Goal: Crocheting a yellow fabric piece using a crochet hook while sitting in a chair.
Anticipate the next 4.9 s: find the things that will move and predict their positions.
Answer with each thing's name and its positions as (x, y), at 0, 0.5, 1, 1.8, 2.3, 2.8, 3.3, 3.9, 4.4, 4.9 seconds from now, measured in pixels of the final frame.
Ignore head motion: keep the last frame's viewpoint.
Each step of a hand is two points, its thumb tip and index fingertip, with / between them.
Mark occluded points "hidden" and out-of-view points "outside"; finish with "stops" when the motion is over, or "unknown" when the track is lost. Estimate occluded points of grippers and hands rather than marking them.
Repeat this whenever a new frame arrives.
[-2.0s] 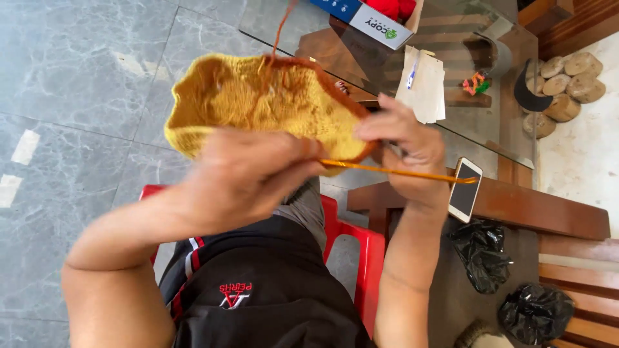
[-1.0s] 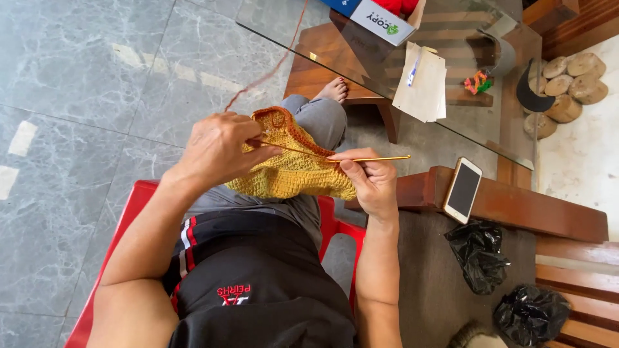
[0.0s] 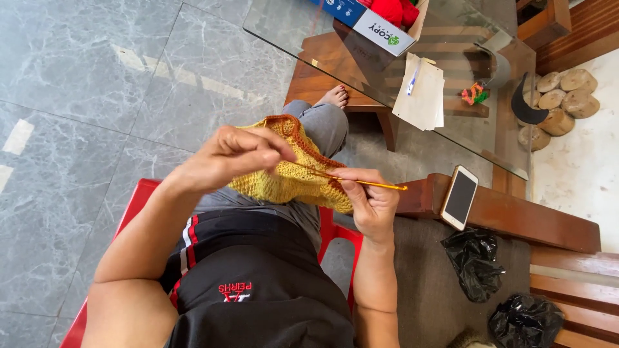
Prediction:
yellow crocheted fabric piece: (288, 172) (263, 151) (279, 173) (280, 181) (262, 167) (296, 200) (284, 191) (288, 213) (285, 213) (289, 218)
gold crochet hook: (360, 182) (341, 186) (362, 181) (363, 212) (339, 212) (354, 219) (332, 207) (373, 210) (334, 208) (370, 222)
rust-orange yarn strand: (290, 160) (293, 125) (290, 124) (290, 122) (295, 122) (302, 132) (301, 133) (293, 129) (300, 133) (293, 133)
left hand: (275, 157)/(277, 175) (321, 183)/(299, 109) (309, 198)/(317, 129) (303, 184)/(309, 142) (325, 198)/(327, 169) (285, 161)/(299, 182) (320, 192)/(311, 129) (312, 196)/(318, 147) (318, 201)/(317, 147) (314, 212)/(325, 156)
right hand: (343, 179)/(339, 174) (335, 185)/(330, 176) (362, 179)/(355, 179) (352, 208)/(342, 199) (326, 190)/(327, 185) (351, 218)/(352, 211) (327, 203)/(326, 197) (375, 211)/(367, 208) (325, 206)/(326, 204) (361, 216)/(355, 214)

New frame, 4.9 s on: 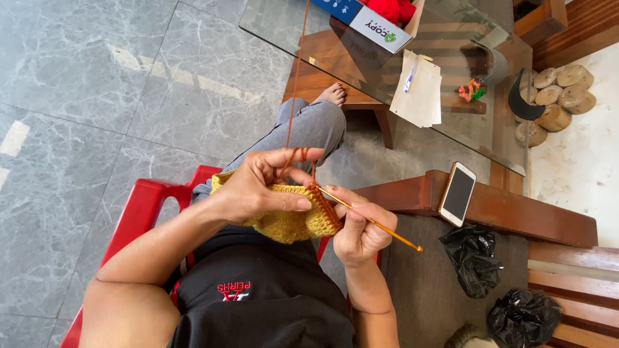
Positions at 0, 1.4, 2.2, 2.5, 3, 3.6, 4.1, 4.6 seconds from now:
yellow crocheted fabric piece: (286, 215) (300, 209) (296, 226) (298, 224) (291, 226) (293, 211) (292, 213) (288, 219)
gold crochet hook: (368, 218) (360, 225) (358, 203) (361, 198) (361, 188) (335, 208) (359, 217) (353, 230)
rust-orange yarn strand: (290, 130) (256, 114) (300, 136) (293, 133) (289, 133) (290, 133) (277, 126) (286, 131)
left hand: (311, 209)/(322, 153) (310, 179)/(290, 159) (299, 168)/(283, 183) (309, 218)/(286, 182) (304, 205)/(285, 182) (316, 204)/(280, 190) (304, 178)/(267, 181) (310, 192)/(268, 183)
right hand: (358, 212)/(352, 210) (359, 219)/(359, 213) (360, 203)/(362, 201) (360, 198)/(359, 197) (359, 187)/(357, 186) (325, 204)/(327, 205) (350, 212)/(350, 213) (346, 224)/(335, 219)

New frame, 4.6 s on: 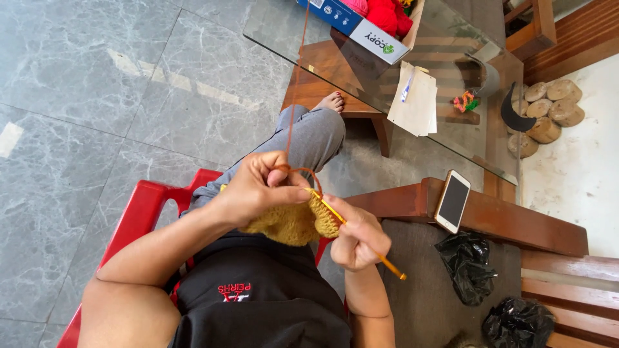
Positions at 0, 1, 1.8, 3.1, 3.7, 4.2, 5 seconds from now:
gold crochet hook: (354, 232) (359, 223) (362, 193) (369, 211) (354, 197) (353, 206) (360, 229)
left hand: (312, 195)/(272, 185) (311, 184)/(270, 180) (294, 179)/(310, 167) (305, 197)/(306, 176) (303, 188)/(305, 177) (315, 207)/(290, 117) (310, 210)/(313, 134)
right hand: (347, 226)/(336, 221) (353, 218)/(352, 219) (364, 195)/(365, 192) (364, 204)/(367, 210) (354, 197)/(355, 194) (349, 208)/(353, 204) (357, 222)/(349, 218)

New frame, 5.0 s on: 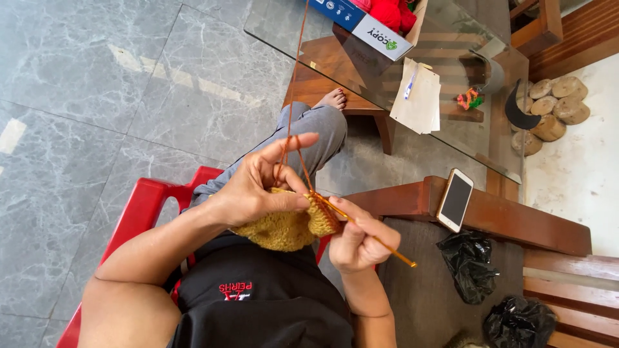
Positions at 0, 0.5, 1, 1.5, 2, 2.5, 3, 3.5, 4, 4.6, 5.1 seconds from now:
gold crochet hook: (362, 229) (334, 217) (340, 223) (339, 217) (363, 217) (352, 206) (344, 237) (360, 217) (351, 196) (349, 225) (353, 220)
rust-orange yarn strand: (289, 133) (293, 133) (292, 133) (296, 134) (293, 135) (294, 135) (281, 135) (284, 137) (295, 137) (259, 116) (288, 141)
left hand: (311, 210)/(314, 133) (321, 211)/(315, 142) (308, 215)/(317, 139) (310, 211)/(319, 148) (315, 212)/(320, 158) (310, 208)/(323, 164) (305, 195)/(315, 165) (304, 200)/(312, 180) (314, 210)/(315, 192) (288, 160)/(284, 156) (317, 226)/(293, 122)
right hand: (359, 223)/(350, 218) (322, 213)/(330, 215) (331, 223)/(332, 218) (334, 218)/(334, 216) (359, 216)/(358, 214) (351, 204)/(353, 208) (331, 220)/(318, 209) (361, 215)/(362, 216) (349, 195)/(352, 194) (350, 224)/(350, 220) (349, 220)/(355, 214)

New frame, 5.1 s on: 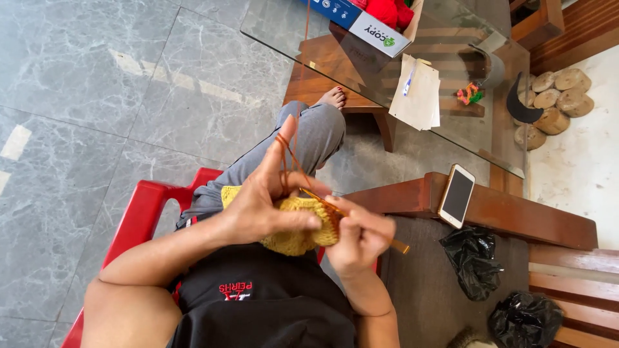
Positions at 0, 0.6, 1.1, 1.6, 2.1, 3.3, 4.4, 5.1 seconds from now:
gold crochet hook: (352, 218) (344, 213) (353, 211) (349, 218) (362, 207) (342, 231) (353, 201) (356, 222)
left hand: (315, 225)/(290, 122) (309, 211)/(306, 132) (314, 202)/(313, 139) (304, 207)/(321, 152) (307, 211)/(320, 166) (305, 196)/(315, 153) (298, 207)/(306, 187) (312, 233)/(285, 118)
right hand: (348, 218)/(354, 212) (340, 216)/(343, 215) (350, 210)/(338, 207) (343, 216)/(345, 219) (363, 208)/(365, 206) (330, 212)/(316, 198) (357, 200)/(359, 198) (345, 226)/(352, 220)

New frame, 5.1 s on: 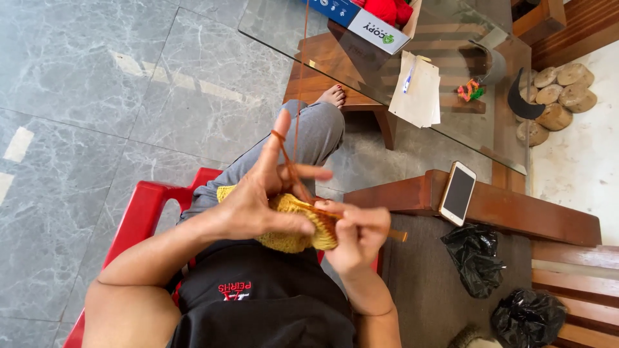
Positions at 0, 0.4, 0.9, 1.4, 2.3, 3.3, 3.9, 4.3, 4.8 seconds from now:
gold crochet hook: (354, 220) (329, 211) (358, 228) (324, 211) (345, 197) (364, 209) (363, 214) (352, 194) (334, 227)
left hand: (310, 232)/(281, 116) (315, 206)/(285, 127) (298, 207)/(309, 132) (317, 210)/(307, 132) (313, 208)/(315, 141) (302, 200)/(316, 158) (297, 196)/(306, 170) (305, 203)/(315, 171) (310, 208)/(288, 119)
right hand: (344, 225)/(350, 218) (326, 208)/(328, 205) (352, 230)/(361, 223) (319, 210)/(318, 213) (341, 196)/(344, 194) (358, 202)/(361, 205) (362, 209)/(357, 215) (352, 194)/(357, 193) (328, 226)/(338, 226)

